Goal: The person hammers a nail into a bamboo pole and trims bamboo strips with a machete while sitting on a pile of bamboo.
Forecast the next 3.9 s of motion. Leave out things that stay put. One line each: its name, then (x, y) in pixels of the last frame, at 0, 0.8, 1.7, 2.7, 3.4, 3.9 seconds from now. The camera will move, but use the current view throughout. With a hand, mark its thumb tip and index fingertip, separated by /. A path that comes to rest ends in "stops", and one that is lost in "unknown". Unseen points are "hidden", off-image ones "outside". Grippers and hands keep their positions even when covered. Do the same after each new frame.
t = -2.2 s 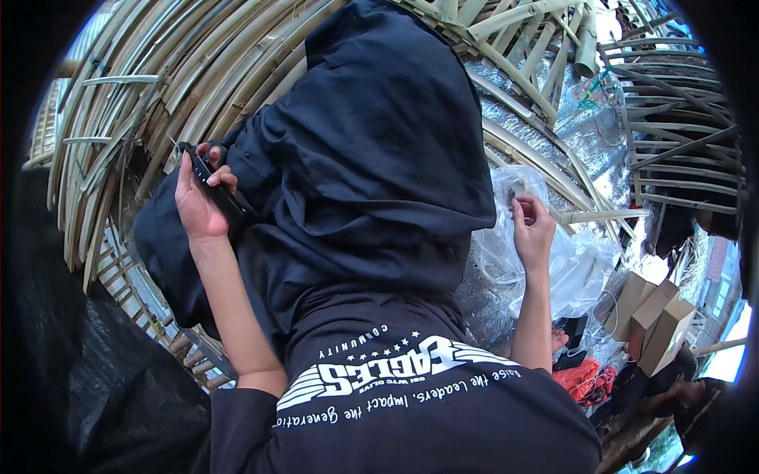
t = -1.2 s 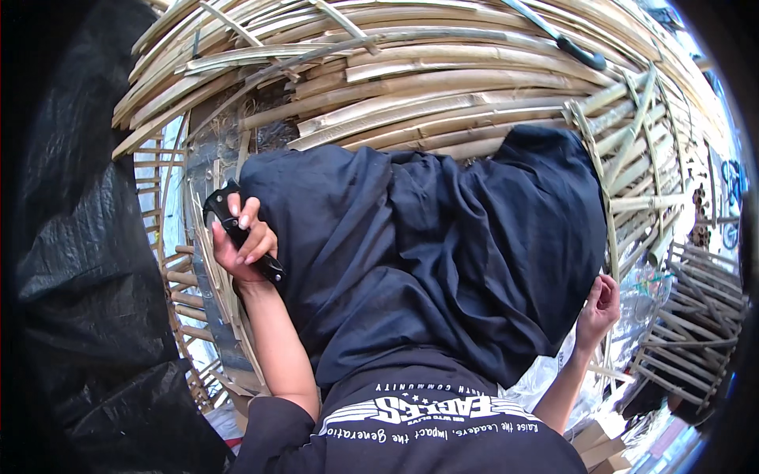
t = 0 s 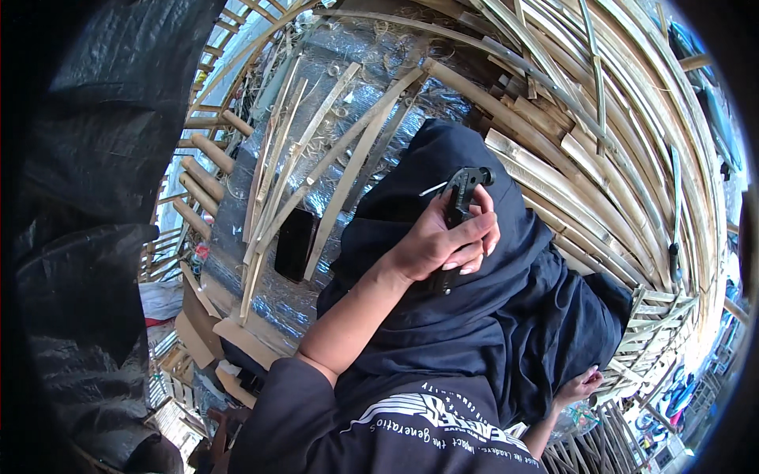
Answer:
black multi-tool hammer: (454, 225) (478, 244) (471, 242) (464, 224) (575, 244) (599, 247)
small metal nail: (433, 188) hidden hidden (584, 260) hidden hidden
left hand: (490, 218)/(486, 218) (519, 259)/(507, 246) (512, 245)/(503, 235) (489, 213)/(491, 209) (589, 245)/(584, 240) (604, 237)/(597, 234)
right hand: (596, 368)/(592, 372) (500, 261)/(523, 217) (483, 232)/(491, 225) (589, 264)/(590, 259) (554, 299)/(552, 288) (566, 288)/(562, 283)

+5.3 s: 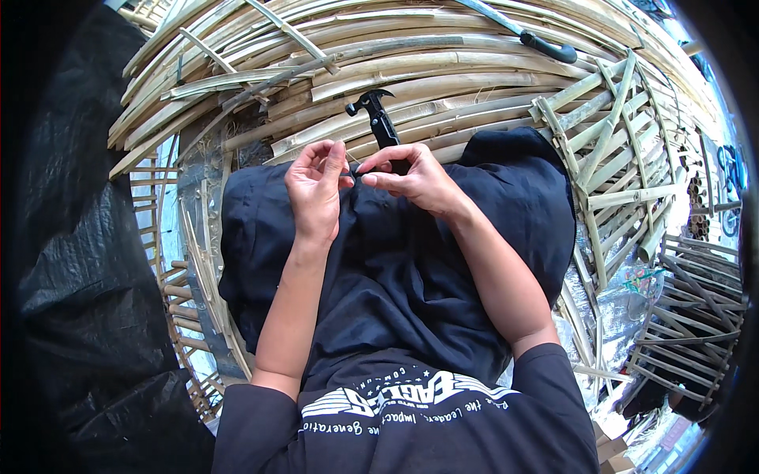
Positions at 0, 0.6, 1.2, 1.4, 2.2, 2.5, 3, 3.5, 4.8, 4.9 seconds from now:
black multi-tool hammer: (384, 133) (392, 128) (395, 134) (410, 112) (464, 93) (470, 94) (469, 98) (463, 103) (442, 53) (441, 44)
small metal nail: (356, 173) (359, 158) (377, 161) (383, 131) (404, 44) (398, 40) (402, 43) (403, 43) (409, 48) (410, 47)
left hand: (339, 145)/(339, 146) (347, 152)/(344, 147) (363, 170)/(370, 160) (349, 139)/(351, 130) (404, 47)/(400, 44) (403, 42)/(399, 41) (404, 44)/(400, 43) (406, 45)/(397, 43) (410, 49)/(404, 47) (411, 48)/(404, 47)
right hand: (364, 181)/(361, 173) (369, 171)/(371, 174) (375, 168)/(374, 172) (401, 144)/(389, 122) (448, 118)/(488, 88) (457, 118)/(487, 94) (465, 112)/(497, 103) (455, 118)/(470, 104) (448, 70)/(456, 49) (442, 63)/(450, 39)

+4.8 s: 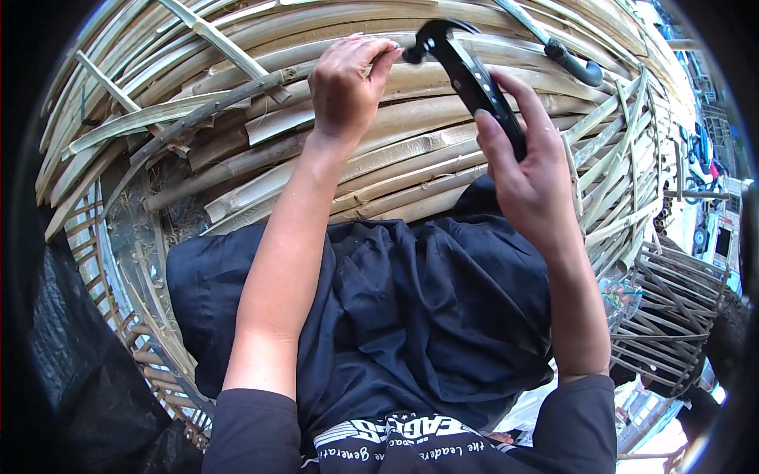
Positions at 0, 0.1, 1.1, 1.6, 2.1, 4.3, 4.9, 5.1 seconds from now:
black multi-tool hammer: (474, 83) (477, 70) (469, 65) (462, 68) (447, 67) (480, 71) (491, 69) (495, 73)
right hand: (484, 119)/(494, 78) (477, 107)/(491, 63) (468, 95)/(484, 59) (461, 99)/(476, 64) (450, 100)/(468, 60) (445, 110)/(466, 79) (483, 95)/(493, 80) (484, 94)/(486, 86)

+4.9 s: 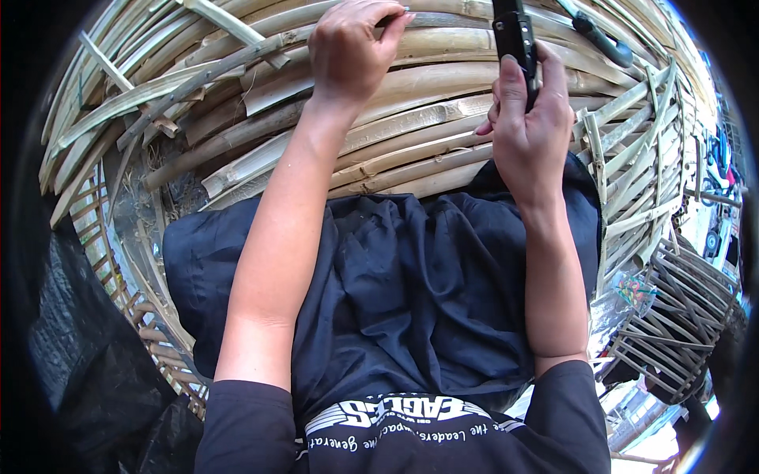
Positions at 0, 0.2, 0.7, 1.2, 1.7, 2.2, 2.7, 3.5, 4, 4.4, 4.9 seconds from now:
black multi-tool hammer: (514, 32) (517, 38) (483, 43) (482, 24) (488, 30) (510, 28) (498, 31) (456, 36) (441, 37) (509, 18) (551, 35)
left hand: (411, 17)/(407, 9) (408, 21)/(397, 8) (383, 31)/(375, 11) (385, 30)/(381, 19) (387, 29)/(380, 18) (390, 27)/(383, 16) (387, 27)/(379, 17) (387, 29)/(379, 19) (391, 27)/(379, 20) (390, 29)/(380, 18) (382, 27)/(371, 11)
right hand: (504, 59)/(516, 45) (505, 59)/(507, 53) (481, 67)/(490, 49) (470, 60)/(492, 30) (477, 65)/(501, 39) (490, 57)/(517, 32) (476, 57)/(505, 28) (455, 66)/(469, 30) (448, 70)/(460, 30) (481, 54)/(517, 27) (535, 48)/(541, 38)

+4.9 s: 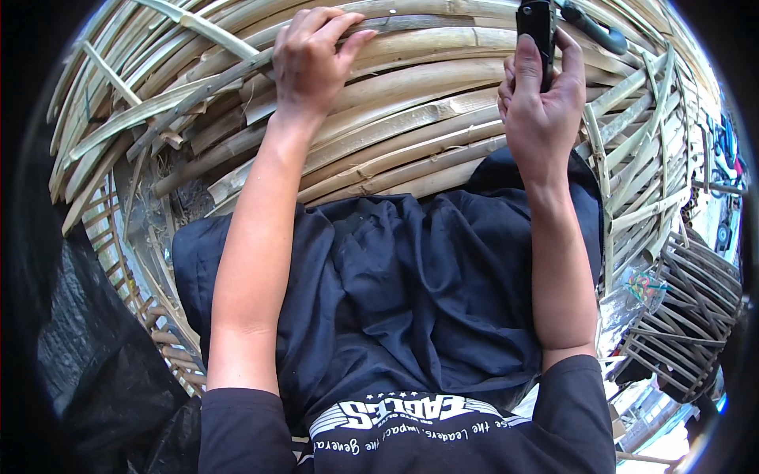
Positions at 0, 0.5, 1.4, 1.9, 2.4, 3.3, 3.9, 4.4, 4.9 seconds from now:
black multi-tool hammer: (536, 26) (530, 35) (530, 29) (512, 27) (494, 30) (488, 29) (460, 31) (459, 34) (440, 44)
left hand: (372, 32)/(360, 17) (370, 33)/(360, 18) (377, 41)/(361, 26) (396, 32)/(386, 23) (400, 28)/(390, 25) (392, 24)/(385, 21) stops
right hand: (519, 40)/(528, 30) (520, 30)/(521, 21) (520, 30)/(523, 26) (502, 35)/(506, 27) (485, 44)/(493, 33) (479, 44)/(484, 33) (449, 48)/(465, 22) (450, 52)/(465, 30) (440, 64)/(458, 36)

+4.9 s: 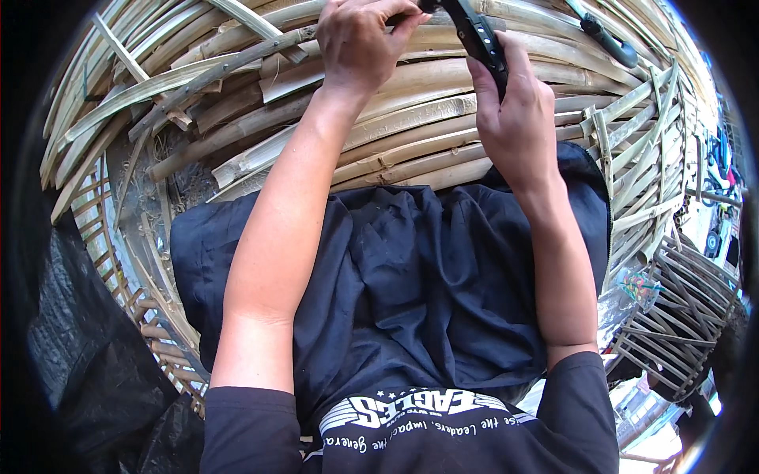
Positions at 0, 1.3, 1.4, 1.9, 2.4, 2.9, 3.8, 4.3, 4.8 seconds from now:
black multi-tool hammer: (479, 39) (509, 41) (476, 46) (472, 41) (481, 43) (507, 44) (555, 36) (563, 67) (576, 75)
left hand: (423, 13)/(418, 13) (426, 11)/(420, 12) (423, 13)/(417, 15) (423, 14)/(416, 17) (424, 15)/(420, 17) (427, 15)/(418, 18) (427, 14)/(418, 16) outside (411, 24)/(409, 1)
right hand: (478, 59)/(497, 34) (487, 67)/(518, 36) (469, 71)/(491, 37) (462, 62)/(477, 32) (470, 60)/(489, 33) (489, 65)/(514, 40) (520, 51)/(540, 35) (553, 51)/(564, 38) (566, 50)/(576, 39)

